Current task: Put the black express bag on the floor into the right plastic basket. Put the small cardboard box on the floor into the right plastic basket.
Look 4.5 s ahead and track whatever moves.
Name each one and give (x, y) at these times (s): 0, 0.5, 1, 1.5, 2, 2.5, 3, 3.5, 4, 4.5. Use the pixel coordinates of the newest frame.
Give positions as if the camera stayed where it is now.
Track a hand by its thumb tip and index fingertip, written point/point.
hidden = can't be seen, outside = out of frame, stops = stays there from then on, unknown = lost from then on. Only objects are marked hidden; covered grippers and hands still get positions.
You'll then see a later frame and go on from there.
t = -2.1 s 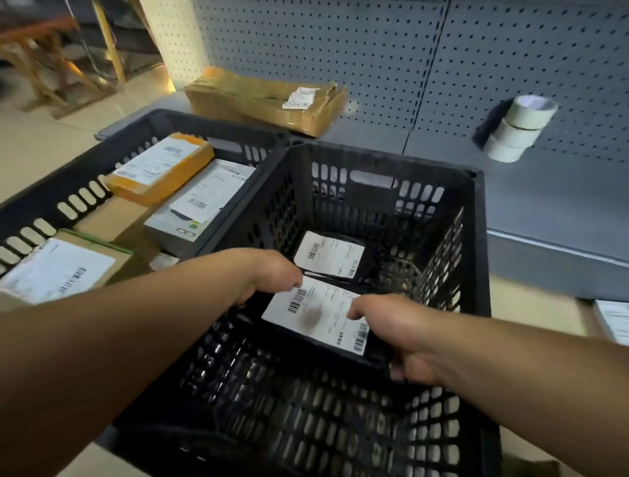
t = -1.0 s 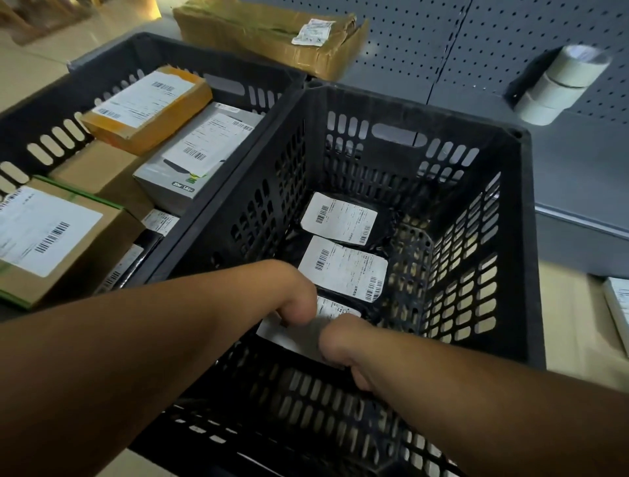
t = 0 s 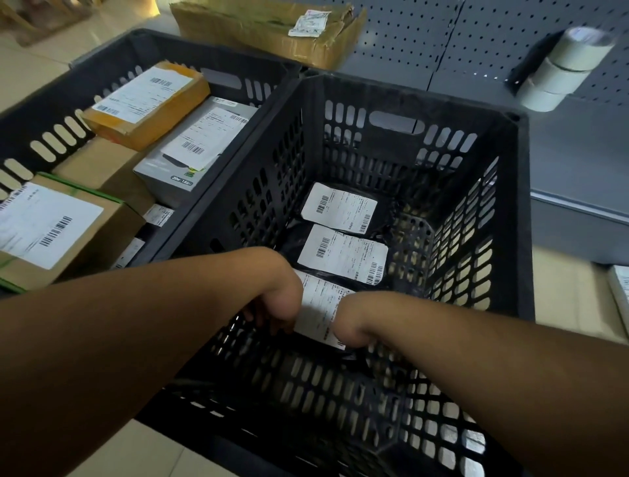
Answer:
small cardboard box with white label: hidden outside outside outside outside outside outside outside outside (520, 160)
left hand: (280, 329)/(275, 334) (378, 202)/(380, 205) outside outside outside outside outside outside outside (495, 104)/(483, 125)
right hand: (350, 324)/(349, 326) (500, 156)/(493, 147) outside outside outside outside outside outside outside outside/(609, 146)

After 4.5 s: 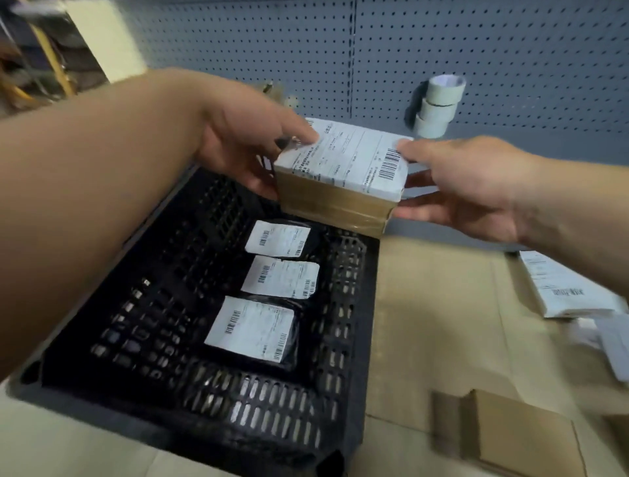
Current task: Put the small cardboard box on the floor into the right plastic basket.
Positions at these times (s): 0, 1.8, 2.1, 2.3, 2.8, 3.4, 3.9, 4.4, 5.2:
small cardboard box with white label: (342, 177) (205, 387) stops
small cardboard box with white label: (526, 436) (526, 436) (526, 436) (526, 436) (526, 436) (526, 436) (526, 436) (528, 430) (549, 290)
right hand: (397, 146)/(385, 160) (211, 376)/(233, 351) (238, 347)/(258, 345) (269, 283)/(284, 280) (397, 154)/(406, 149) (600, 271)/(597, 297) (568, 365)/(593, 406) (563, 386)/(556, 418) (620, 259)/(591, 279)

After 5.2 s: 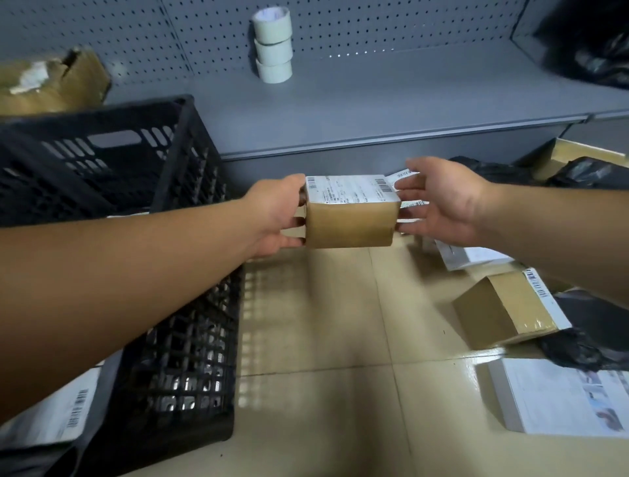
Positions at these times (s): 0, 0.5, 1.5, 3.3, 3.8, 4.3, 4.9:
small cardboard box with white label: (351, 210) (305, 121) (19, 228) (132, 404) stops
left hand: (304, 182)/(320, 190) (260, 98)/(267, 94) outside/(13, 195) (98, 383)/(115, 366) (103, 378)/(113, 365) (92, 324)/(100, 315) (116, 133)/(111, 119)
right hand: (402, 165)/(389, 190) (364, 110)/(350, 112) (67, 192)/(82, 201) (153, 367)/(175, 352) unknown

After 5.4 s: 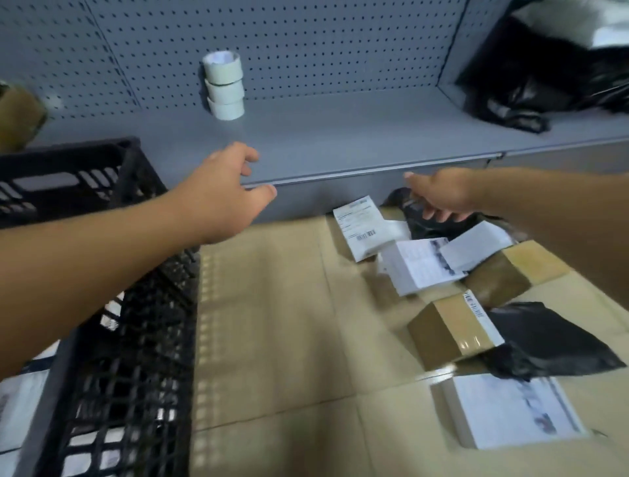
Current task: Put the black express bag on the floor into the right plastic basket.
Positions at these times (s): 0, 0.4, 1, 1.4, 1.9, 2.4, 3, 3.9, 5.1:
narrow black express bag: hidden hidden (530, 219) (536, 220) (533, 201) (464, 171) (327, 156) outside (14, 256)
left hand: (274, 184)/(256, 157) (386, 221)/(364, 212) (472, 231)/(456, 227) (521, 188)/(510, 198) (521, 187)/(515, 190) (446, 191)/(441, 150) (309, 130)/(300, 143) outside outside
right hand: (405, 171)/(417, 210) (488, 171)/(490, 197) (590, 183)/(577, 200) (595, 203)/(567, 221) (546, 193)/(542, 195) (474, 158)/(474, 163) (406, 116)/(385, 142) (80, 92)/(63, 94) (70, 240)/(66, 247)

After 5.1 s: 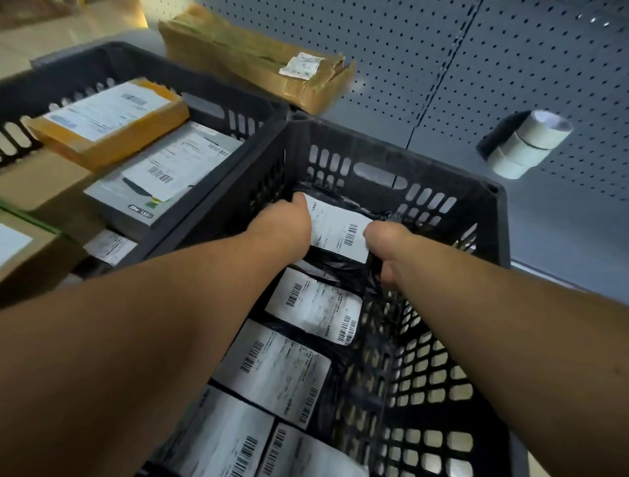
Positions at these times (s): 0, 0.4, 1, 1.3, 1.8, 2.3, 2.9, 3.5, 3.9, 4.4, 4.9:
narrow black express bag: (336, 234) (331, 242) (328, 245) (331, 246) (324, 241) stops
left hand: (290, 230)/(290, 202) (292, 247)/(303, 229) (286, 253)/(296, 239) (301, 250)/(307, 229) (480, 161)/(460, 140) outside outside outside outside outside outside
right hand: (368, 238)/(352, 238) (362, 248)/(345, 244) (360, 266)/(358, 267) (397, 227)/(391, 231) outside outside outside outside outside outside outside

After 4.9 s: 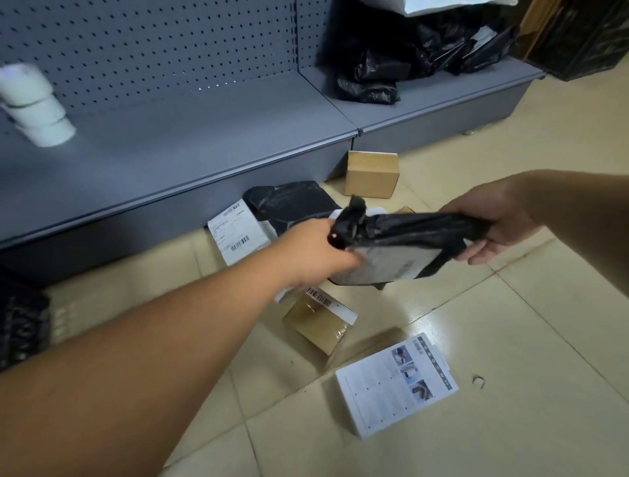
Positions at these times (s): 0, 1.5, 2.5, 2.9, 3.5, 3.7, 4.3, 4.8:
wide black express bag: (398, 246) outside outside outside outside outside outside hidden
left hand: (366, 260)/(355, 250) outside outside outside outside outside outside outside
right hand: (440, 224)/(437, 241) outside outside outside outside outside outside (133, 110)/(143, 151)

